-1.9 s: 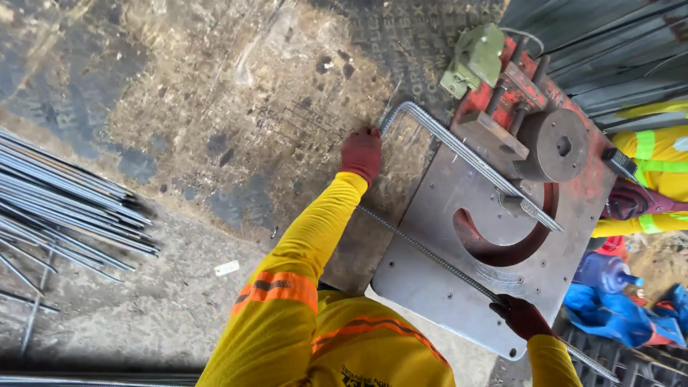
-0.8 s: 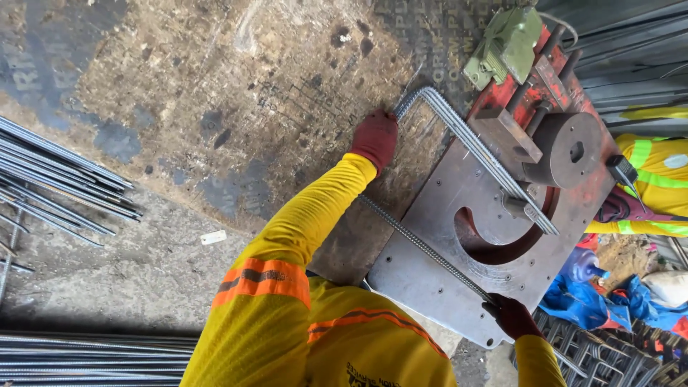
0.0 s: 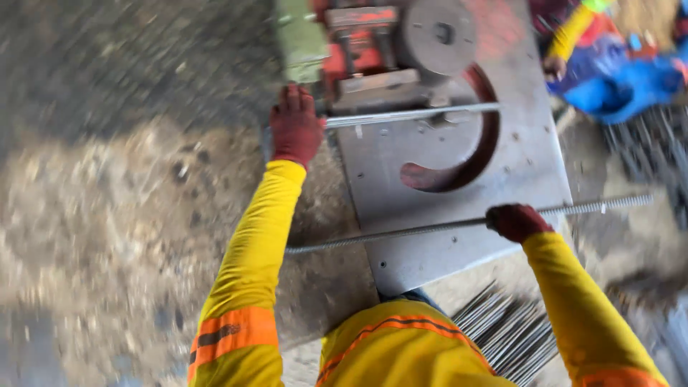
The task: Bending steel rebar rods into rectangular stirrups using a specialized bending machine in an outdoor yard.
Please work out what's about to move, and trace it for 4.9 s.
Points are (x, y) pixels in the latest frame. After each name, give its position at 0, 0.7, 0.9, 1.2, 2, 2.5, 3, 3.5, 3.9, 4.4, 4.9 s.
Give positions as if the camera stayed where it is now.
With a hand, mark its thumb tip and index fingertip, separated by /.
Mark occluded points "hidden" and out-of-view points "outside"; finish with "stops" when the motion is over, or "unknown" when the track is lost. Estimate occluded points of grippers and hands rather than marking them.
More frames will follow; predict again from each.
bundle of bent steel rebar rods: (392, 233) (407, 236) (424, 233) (436, 232) (453, 232) (434, 235) (435, 236) (434, 233) (433, 232) (439, 229) (422, 238)
left hand: (321, 122)/(304, 91) (345, 106)/(322, 78) (432, 228)/(418, 207) (443, 244)/(426, 227) (446, 241)/(429, 228) (442, 238)/(424, 227) (443, 241)/(425, 229) (450, 240)/(428, 226) (439, 239)/(422, 224) (443, 239)/(425, 223) (435, 247)/(415, 238)
right hand: (487, 221)/(490, 222) (502, 223)/(506, 228) (498, 224)/(501, 226) (502, 228)/(502, 222) (523, 217)/(535, 203) (471, 252)/(477, 237) (410, 366)/(398, 341) (495, 256)/(508, 239) (471, 283)/(469, 275) unknown

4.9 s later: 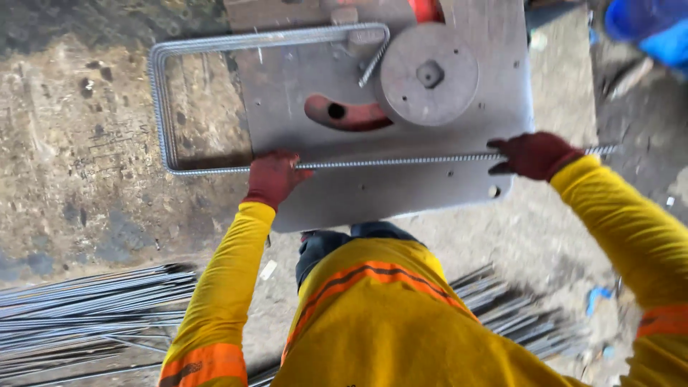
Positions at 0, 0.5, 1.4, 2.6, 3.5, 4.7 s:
bundle of bent steel rebar rods: (301, 166) (306, 168) (285, 178) (271, 48) (263, 45) (202, 63)
left hand: (313, 176)/(295, 165) (315, 174)/(301, 162) (238, 67)/(256, 81) (211, 166)/(219, 177) (238, 165)/(257, 168) (137, 116)/(151, 115)
right hand: (495, 168)/(491, 148) (538, 148)/(537, 143) (540, 190)/(529, 166) (509, 14)/outside (420, 133)/(380, 145) (343, 145)/(336, 142)

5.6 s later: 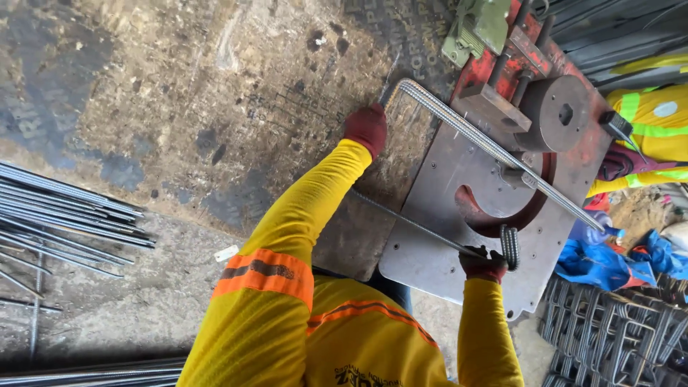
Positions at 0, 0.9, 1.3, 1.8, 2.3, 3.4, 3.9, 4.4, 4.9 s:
bundle of bent steel rebar rods: (462, 125) (488, 136) (493, 137) (501, 145) (531, 169) (532, 189) (529, 169) (502, 148) (518, 160)
left hand: (378, 114)/(374, 111) (389, 127)/(377, 109) (384, 119)/(373, 96) (394, 124)/(383, 98) (481, 268)/(472, 253) (467, 261)/(458, 245) (506, 212)/(500, 191) (471, 144)/(473, 127) (509, 161)/(512, 147)
right hand: (492, 250)/(487, 247) (502, 253)/(495, 251) (514, 257)/(503, 254) (514, 258)/(502, 254) (528, 269)/(509, 265) (502, 365)/(514, 368) outside/(511, 385) (477, 245)/(462, 238) (486, 260)/(477, 257)

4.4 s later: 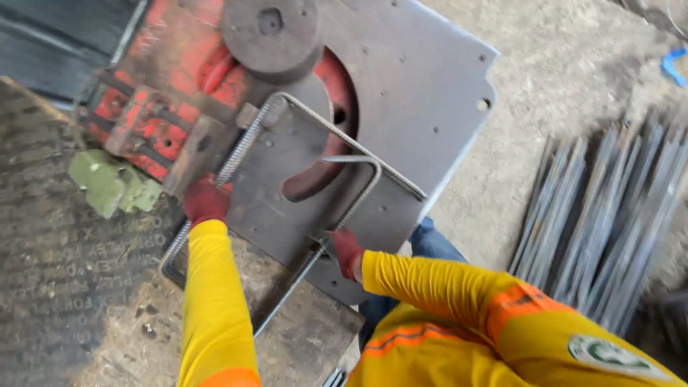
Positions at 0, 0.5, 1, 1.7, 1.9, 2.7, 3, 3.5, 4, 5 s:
bundle of bent steel rebar rods: (220, 181) (219, 186) (215, 203) (291, 260) (290, 265) (305, 275) (308, 272) (299, 281) (300, 269) (295, 271)
left hand: (231, 191)/(215, 185) (229, 181)/(217, 172) (226, 198)/(224, 200) (296, 256)/(297, 265) (293, 258)/(298, 264) (272, 243)/(286, 242) (273, 250)/(282, 246) (268, 253)/(276, 250) (275, 238)/(282, 239) (191, 223)/(151, 218)
right hand: (320, 231)/(324, 225) (336, 229)/(340, 225) (345, 197)/(343, 195) (331, 158)/(340, 151) (359, 158)/(366, 142) (432, 282)/(418, 289) (427, 276)/(418, 281) (418, 291)/(412, 292) (409, 295)/(405, 298) (408, 297)/(404, 305)

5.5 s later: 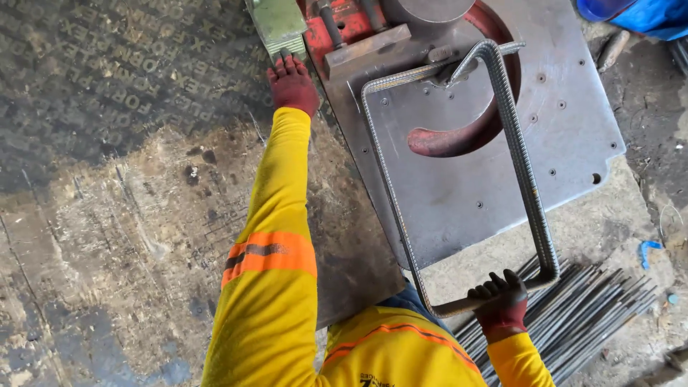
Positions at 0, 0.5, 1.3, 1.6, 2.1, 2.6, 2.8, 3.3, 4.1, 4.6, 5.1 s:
bundle of bent steel rebar rods: (392, 197) (390, 196) (413, 220) (410, 215) (408, 215) (408, 214) (408, 216) (407, 208) (428, 230) (410, 265) outside
left hand: (309, 82)/(296, 60) (130, 147)/(111, 142) (449, 254)/(444, 266) (444, 259)/(439, 270) (447, 257)/(441, 267) (447, 255)/(440, 263) (449, 256)/(442, 263) (437, 250)/(432, 260) (458, 279)/(451, 281) (430, 288)/(430, 282) outside
right hand: (503, 272)/(501, 283) (505, 270)/(497, 277) (541, 286)/(532, 297) (524, 286)/(517, 295) (524, 285)/(518, 292) (525, 285)/(519, 290) (525, 285)/(519, 290) (522, 277)/(511, 283) (573, 218)/(535, 226) (556, 233)/(529, 224) unknown

